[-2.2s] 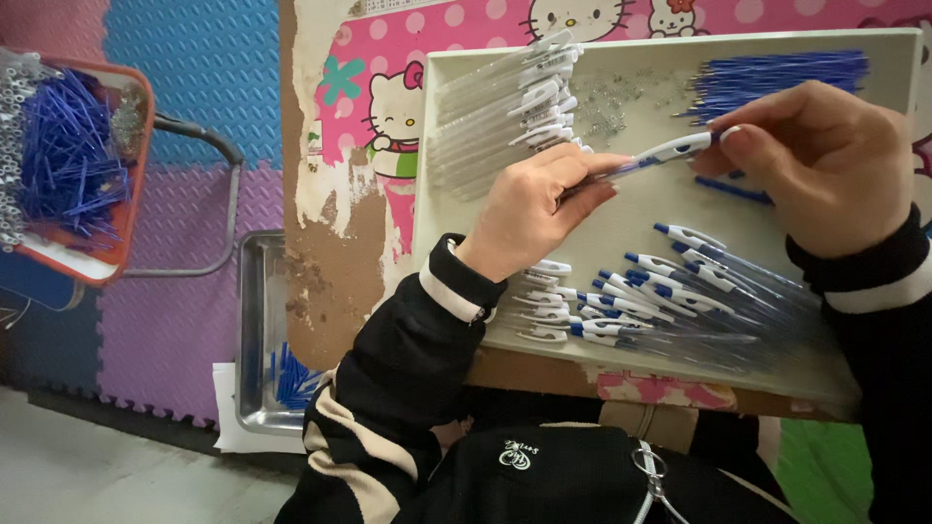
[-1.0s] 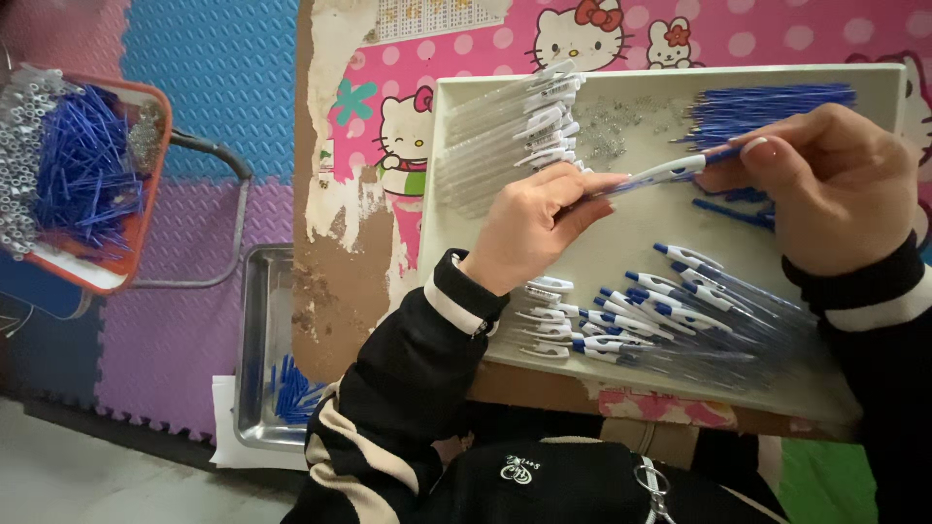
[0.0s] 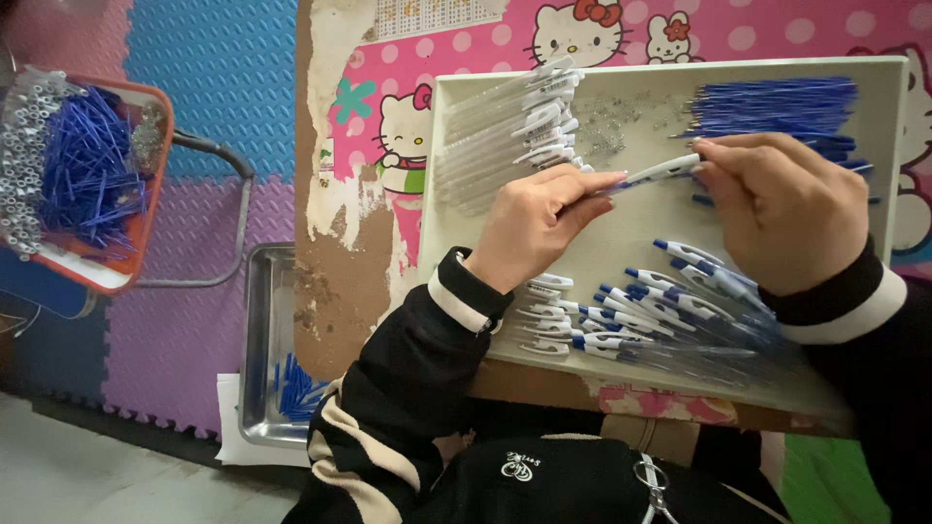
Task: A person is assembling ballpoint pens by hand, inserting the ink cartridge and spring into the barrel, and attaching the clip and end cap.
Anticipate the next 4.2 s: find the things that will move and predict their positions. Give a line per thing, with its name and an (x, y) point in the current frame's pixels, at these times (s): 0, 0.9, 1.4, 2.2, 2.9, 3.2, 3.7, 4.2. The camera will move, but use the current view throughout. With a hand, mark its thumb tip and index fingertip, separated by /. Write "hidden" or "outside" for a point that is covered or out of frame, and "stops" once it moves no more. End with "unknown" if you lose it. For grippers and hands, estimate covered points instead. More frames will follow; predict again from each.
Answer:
clear pen barrel with white clip: (632, 180) (624, 209) (686, 236) (763, 271) stops
clear pen barrel with white clip: hidden hidden hidden (544, 256) (582, 181) (587, 173) (575, 164) (576, 166)
thin blue ink refill: hidden hidden hidden hidden hidden hidden (724, 111) (713, 83)
left hand: (612, 204)/(624, 177) (620, 214)/(637, 201) (605, 193)/(620, 181) (567, 265)/(553, 256) (598, 179)/(600, 172) (583, 182)/(609, 158) (582, 169)/(601, 143) (583, 172)/(600, 148)
right hand: (703, 159)/(702, 150) (685, 198)/(681, 194) (790, 188)/(768, 172) (734, 268)/(725, 242) (749, 107)/(757, 109) (754, 101)/(765, 122) (724, 100)/(720, 96) (686, 93)/(706, 88)

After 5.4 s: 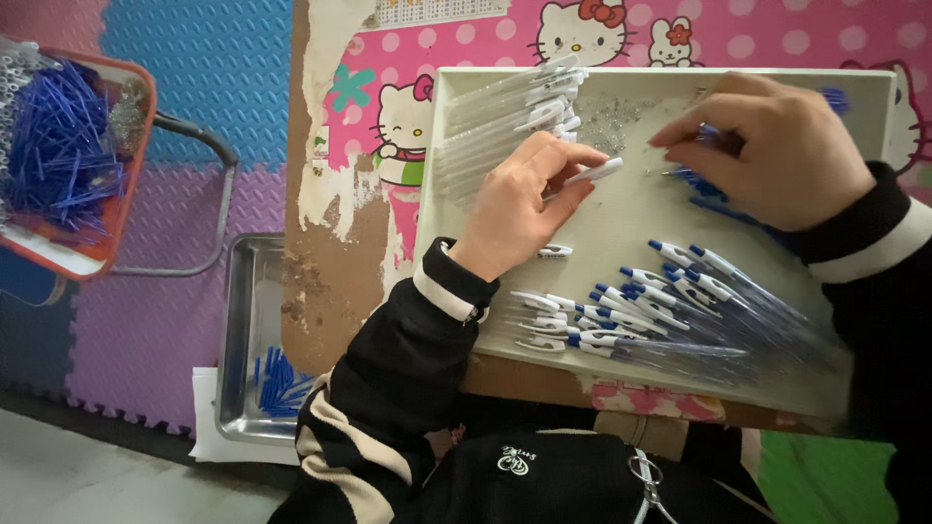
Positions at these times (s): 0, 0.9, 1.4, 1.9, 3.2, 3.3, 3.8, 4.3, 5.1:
clear pen barrel with white clip: (580, 179) (588, 187) (587, 187) (594, 192) (600, 198) (605, 203) (598, 191) stops
thin blue ink refill: (709, 132) (695, 153) (700, 166) hidden (667, 185) hidden hidden hidden hidden
small metal spring: (651, 144) (644, 170) (652, 177) (646, 177) hidden hidden hidden hidden hidden
blue pen plunger: (724, 210) (724, 210) (724, 210) (724, 210) (724, 210) (720, 209) (706, 208) (707, 204) (671, 192)
left hand: (589, 181)/(603, 163) (602, 190)/(613, 174) (600, 193)/(612, 172) (606, 198)/(619, 178) (616, 204)/(627, 188) (620, 209)/(633, 192) (610, 200)/(623, 183) (609, 199)/(622, 180) (614, 203)/(628, 186)
right hand: (670, 148)/(663, 145) (656, 170)/(657, 165) (672, 194)/(663, 152) (654, 182)/(628, 163) (687, 179)/(687, 171) (671, 194)/(671, 187) (716, 206)/(730, 208) (708, 214)/(717, 202) (679, 199)/(676, 190)

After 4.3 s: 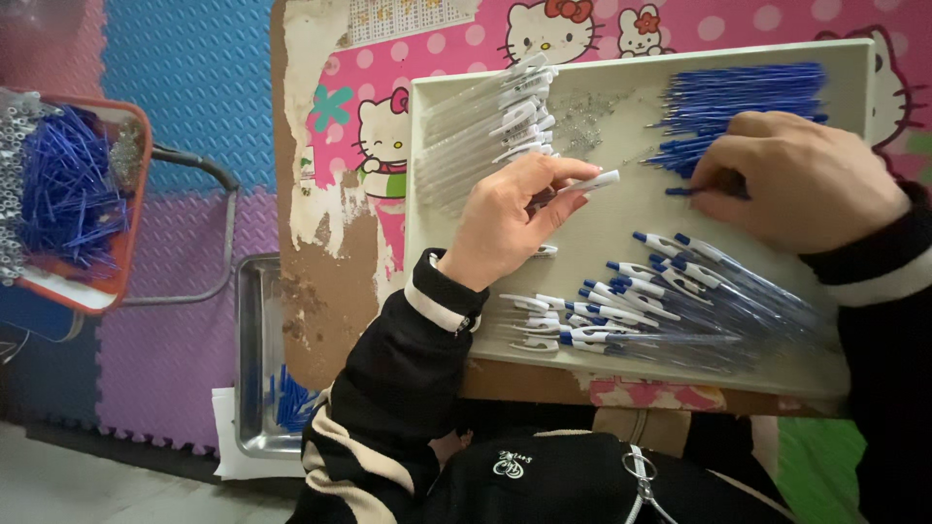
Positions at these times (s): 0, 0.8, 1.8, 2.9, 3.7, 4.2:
clear pen barrel with white clip: (572, 189) (574, 194) (571, 196) (591, 193) (603, 189) (604, 191)
blue pen plunger: (690, 191) (646, 183) (652, 174) (657, 166) (666, 161) (667, 166)
left hand: (583, 195)/(594, 176) (587, 200)/(599, 181) (588, 202)/(598, 179) (595, 206)/(615, 174) (596, 215)/(606, 184) (597, 215)/(606, 189)
right hand: (692, 200)/(702, 187) (656, 188)/(653, 180) (681, 168)/(687, 165) (657, 167)/(662, 157) (673, 147)/(676, 151) (676, 144)/(686, 157)

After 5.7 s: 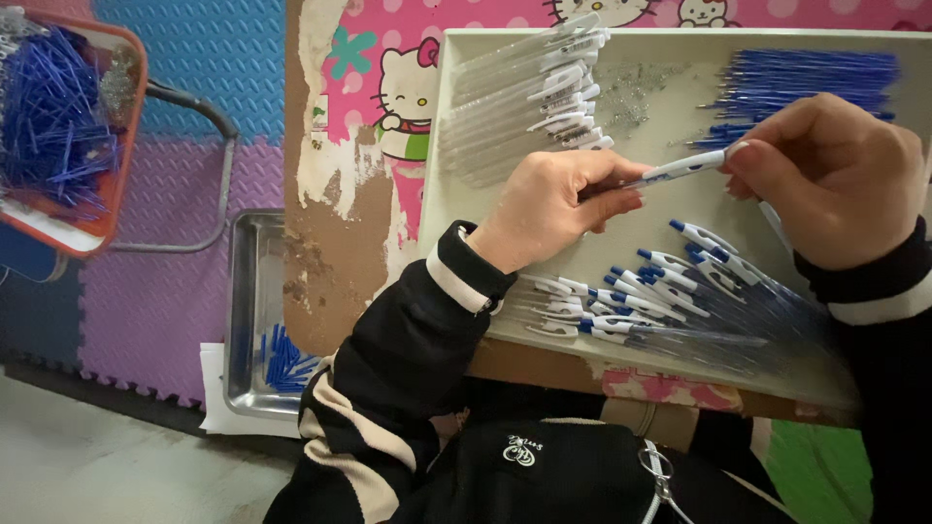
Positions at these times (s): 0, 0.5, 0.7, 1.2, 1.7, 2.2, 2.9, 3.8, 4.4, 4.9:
clear pen barrel with white clip: (650, 176) (650, 178) (651, 179) (650, 177) (652, 182) (695, 213) (747, 250) (761, 263) stops
clear pen barrel with white clip: (571, 235) (571, 235) (571, 235) (571, 235) (571, 235) (571, 235) (576, 210) (606, 172) stops
left hand: (643, 202)/(654, 177) (643, 204)/(656, 178) (644, 204)/(654, 178) (642, 204)/(655, 180) (641, 195)/(651, 185) (613, 220)/(602, 206) (583, 215)/(573, 210) (606, 176)/(607, 169) (603, 174)/(606, 159) (614, 180)/(609, 166)
right hand: (735, 137)/(741, 150) (735, 134)/(744, 152) (736, 133)/(746, 155) (737, 132)/(741, 155) (720, 149)/(734, 155) (734, 208)/(742, 176) (731, 258)/(736, 242) (819, 61)/(842, 86) (715, 81)/(746, 77) (675, 149)/(689, 144)

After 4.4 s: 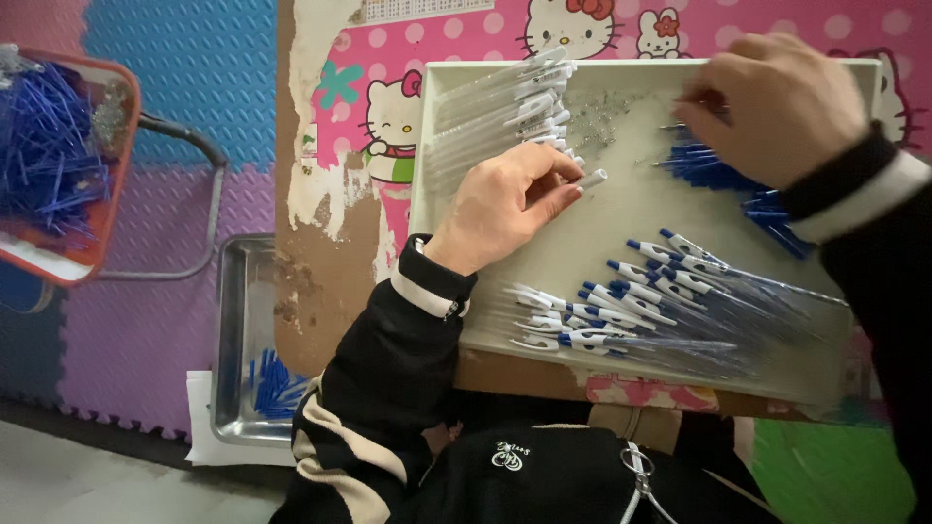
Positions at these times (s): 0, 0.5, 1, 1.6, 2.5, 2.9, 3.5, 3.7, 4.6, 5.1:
clear pen barrel with white clip: (572, 186) (574, 191) (582, 195) (588, 209) (556, 169) (572, 171) (582, 187) (584, 194) (583, 209) (584, 206)
thin blue ink refill: hidden hidden hidden hidden hidden (751, 114) (668, 158) (655, 166) hidden hidden
blue pen plunger: hidden hidden hidden hidden hidden hidden hidden hidden (784, 209) (685, 175)
left hand: (577, 191)/(579, 177) (586, 196)/(582, 184) (585, 193)/(600, 185) (590, 200)/(615, 196) (551, 152)/(565, 148) (575, 184)/(580, 158) (580, 196)/(598, 176) (585, 204)/(605, 183) (578, 219)/(607, 196) (583, 212)/(607, 190)
right hand: (674, 106)/(702, 102) (641, 167)/(654, 162) (635, 176)/(647, 182) (636, 192)/(646, 186) (765, 82)/(792, 98) (762, 114)/(770, 110) (704, 146)/(710, 147) (691, 163)/(688, 154) (755, 226)/(772, 196) (720, 152)/(731, 147)

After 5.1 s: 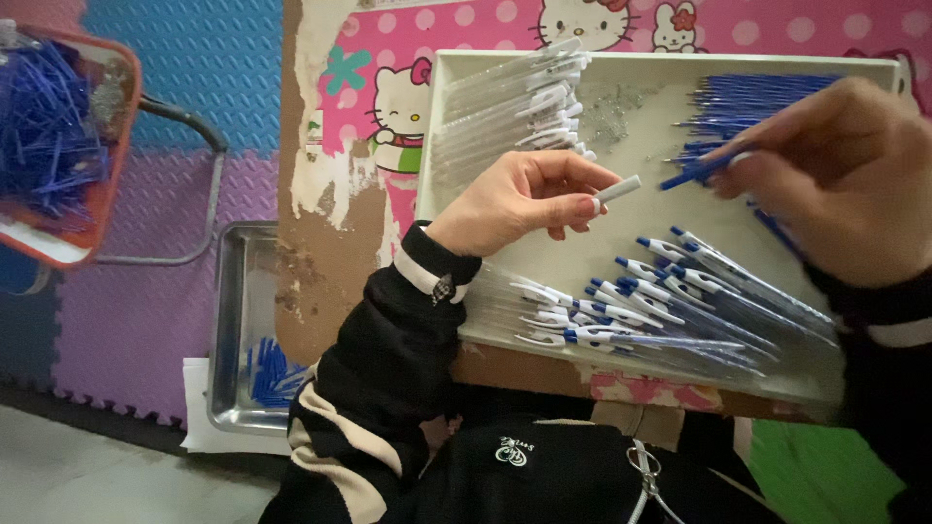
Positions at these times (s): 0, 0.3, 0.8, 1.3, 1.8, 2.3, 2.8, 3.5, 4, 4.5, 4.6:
blue pen plunger: (699, 172) (684, 182) (664, 190) (658, 207) (677, 171) (675, 182) (684, 178) stops
left hand: (595, 205)/(619, 184) (595, 207)/(618, 187) (598, 214)/(621, 194) (606, 224)/(624, 207) (599, 209)/(620, 189) (600, 216)/(622, 197) (598, 227)/(633, 188) (598, 213)/(631, 154) (597, 214)/(630, 162) stops
right hand: (736, 149)/(748, 144) (712, 162)/(726, 163) (676, 183)/(656, 175) (663, 201)/(655, 181) (694, 171)/(698, 153) (698, 169)/(697, 164) (701, 155)/(717, 169) (706, 158)/(715, 169) (694, 167)/(699, 173) (702, 167)/(705, 170) (702, 170)/(699, 176)

